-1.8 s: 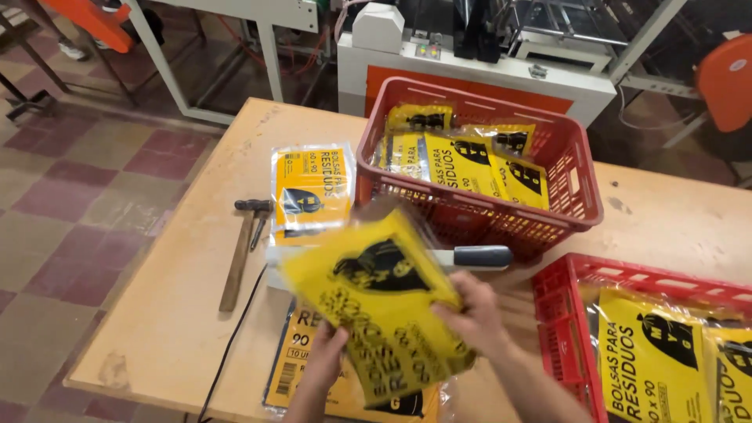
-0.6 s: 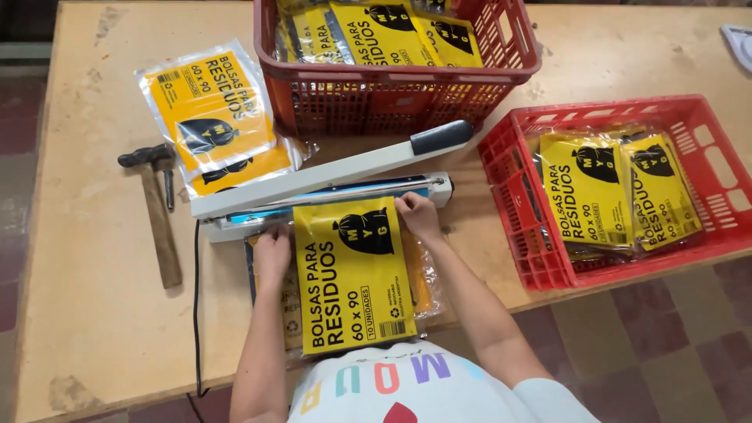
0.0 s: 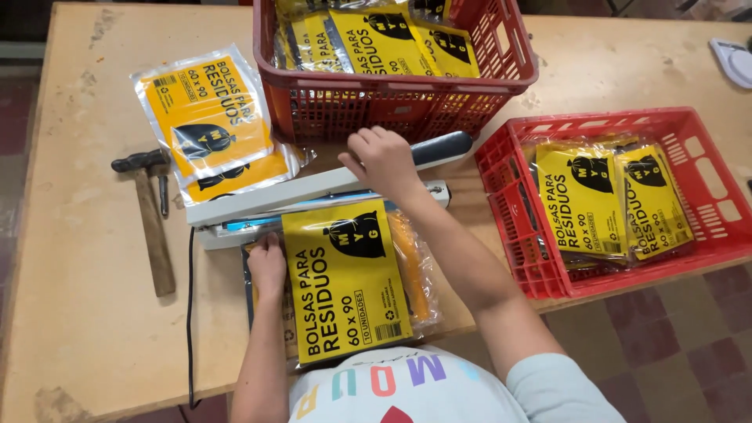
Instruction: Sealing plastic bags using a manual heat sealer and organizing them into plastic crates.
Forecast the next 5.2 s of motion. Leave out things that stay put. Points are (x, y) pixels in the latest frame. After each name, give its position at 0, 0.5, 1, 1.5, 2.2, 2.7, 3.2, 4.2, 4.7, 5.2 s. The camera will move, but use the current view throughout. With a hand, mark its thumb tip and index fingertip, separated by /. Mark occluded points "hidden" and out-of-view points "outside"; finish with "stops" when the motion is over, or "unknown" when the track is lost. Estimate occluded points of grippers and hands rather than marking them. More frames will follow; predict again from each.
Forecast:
yellow 60x90 garbage bag pack: (347, 278) (346, 284) (345, 288) (340, 287) (340, 278) (504, 204) (583, 219) stops
yellow 60x90 garbage bag pack: (378, 43) (378, 43) (378, 43) (378, 43) (378, 43) (378, 43) (378, 43) (383, 61) (384, 47) outside
white heat sealer lever with black grip: (331, 181) (323, 200) (324, 199) (325, 199) (338, 183) stops
left hand: (275, 235)/(277, 235) (276, 237)/(286, 246) (309, 264)/(303, 263) (315, 271)/(301, 265) (317, 283)/(315, 276) (360, 266)/(362, 265) (341, 261)/(344, 262) (365, 262)/(362, 264) (363, 261)/(355, 265) (344, 246)/(359, 249)
right hand: (339, 152)/(359, 156) (338, 182)/(358, 186) (335, 185)/(361, 186) (334, 185)/(364, 190) (395, 250)/(410, 226) (604, 232)/(606, 225) (550, 133)/(554, 118) (412, 80)/(431, 67) (414, 61)/(413, 61) (432, 12)/outside

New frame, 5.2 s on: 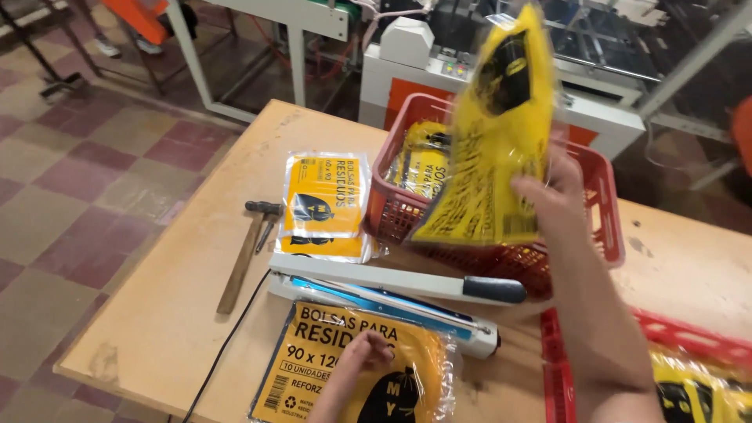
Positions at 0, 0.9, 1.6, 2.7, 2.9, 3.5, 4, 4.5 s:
yellow 60x90 garbage bag pack: (499, 141) (364, 396) (364, 383) (359, 381) (360, 379) (360, 385) (363, 377) (491, 382)
white heat sealer lever with black grip: (396, 278) (396, 278) (396, 278) (374, 293) (375, 293) (377, 295) (394, 280) (394, 280)
left hand: (375, 339)/(388, 349) (341, 335)/(341, 330) (327, 300)/(328, 304) (339, 330)/(329, 321) (343, 334)/(318, 324) (331, 352)/(325, 347) (327, 364)/(324, 366) (367, 367)/(369, 362)
right hand: (506, 178)/(506, 160) (425, 363)/(427, 358) (402, 278)/(407, 284) (389, 290)/(409, 296) (391, 287)/(410, 296) (388, 284)/(411, 297) (417, 330)/(422, 320) outside

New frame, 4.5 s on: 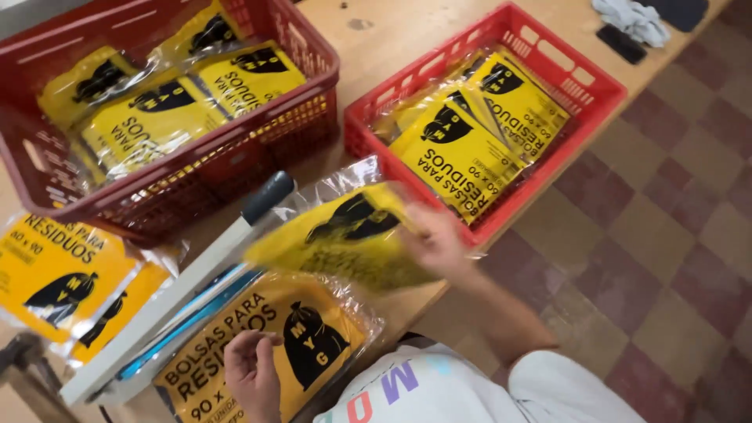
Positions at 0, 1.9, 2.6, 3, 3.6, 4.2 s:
yellow 60x90 garbage bag pack: (347, 239) (439, 133) stops
yellow 60x90 garbage bag pack: (153, 127) (116, 67) (284, 342) (287, 333) stops
white heat sealer lever with black grip: (182, 286) (182, 286) (182, 286) (182, 286) (182, 286) (207, 282)
left hand: (263, 338)/(260, 334) (285, 329)/(285, 323) (242, 338)/(235, 337) (202, 327)/(204, 327) (192, 334)/(203, 330) (203, 331)/(211, 331)
right hand: (400, 230)/(401, 236) (130, 70)/(120, 54) (313, 299)/(313, 279) (308, 272)/(314, 272) (234, 239)/(243, 239) (219, 259)/(252, 242)

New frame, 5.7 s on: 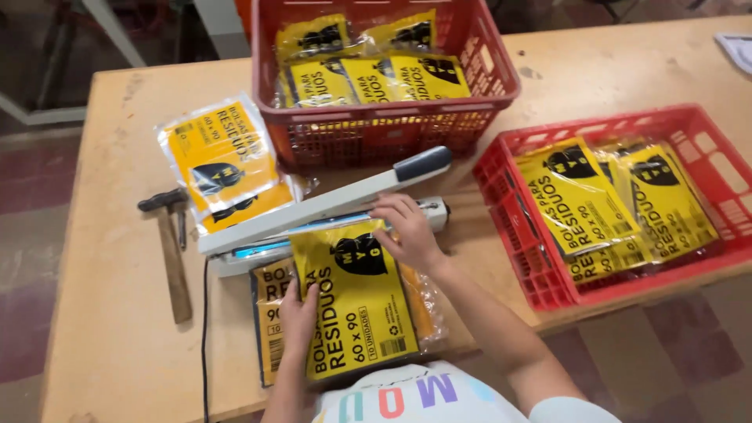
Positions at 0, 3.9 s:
yellow 60x90 garbage bag pack: (429, 78) (444, 52)
left hand: (320, 284)/(306, 275) (338, 256)/(332, 235)
right hand: (370, 229)/(369, 214) (481, 98)/(506, 65)

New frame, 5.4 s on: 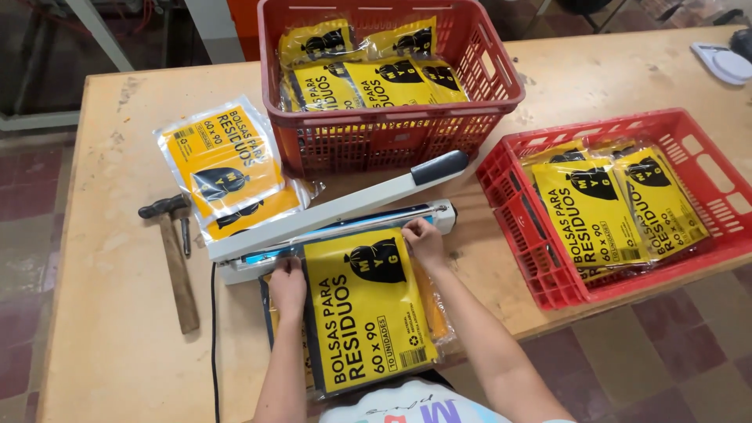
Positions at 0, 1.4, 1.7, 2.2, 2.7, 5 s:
yellow 60x90 garbage bag pack: (367, 308) (364, 306) (366, 306) (363, 312) (359, 304) (585, 199)
white heat sealer lever with black grip: (341, 208) (335, 228) (336, 230) (335, 229) (341, 208) (341, 208)
left hand: (298, 260)/(299, 262) (308, 265)/(309, 271) (314, 267)/(304, 265) (324, 286)/(315, 282) (327, 296)/(305, 290) unknown
right hand: (404, 231)/(403, 230) (345, 210)/(371, 217) (346, 211)/(367, 211) (344, 210)/(370, 217) (370, 207)/(364, 202) (404, 97)/(407, 93)

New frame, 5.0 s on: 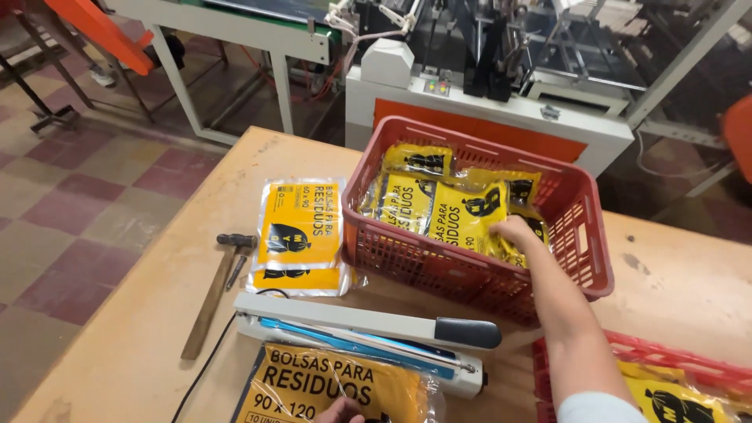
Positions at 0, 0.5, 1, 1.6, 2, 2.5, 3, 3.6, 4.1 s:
yellow 60x90 garbage bag pack: (468, 217) (527, 254) outside outside outside outside outside outside outside
white heat sealer lever with black grip: (367, 321) (367, 321) (367, 321) (367, 321) (367, 321) (360, 336) (362, 339) (362, 337) (370, 320)
right hand: (489, 237)/(495, 234) (546, 335)/(561, 312) outside (418, 368)/(422, 387) (372, 314)/(386, 319) (366, 326)/(389, 337) (364, 328)/(392, 338) (369, 326)/(391, 331) (396, 412)/(415, 391)

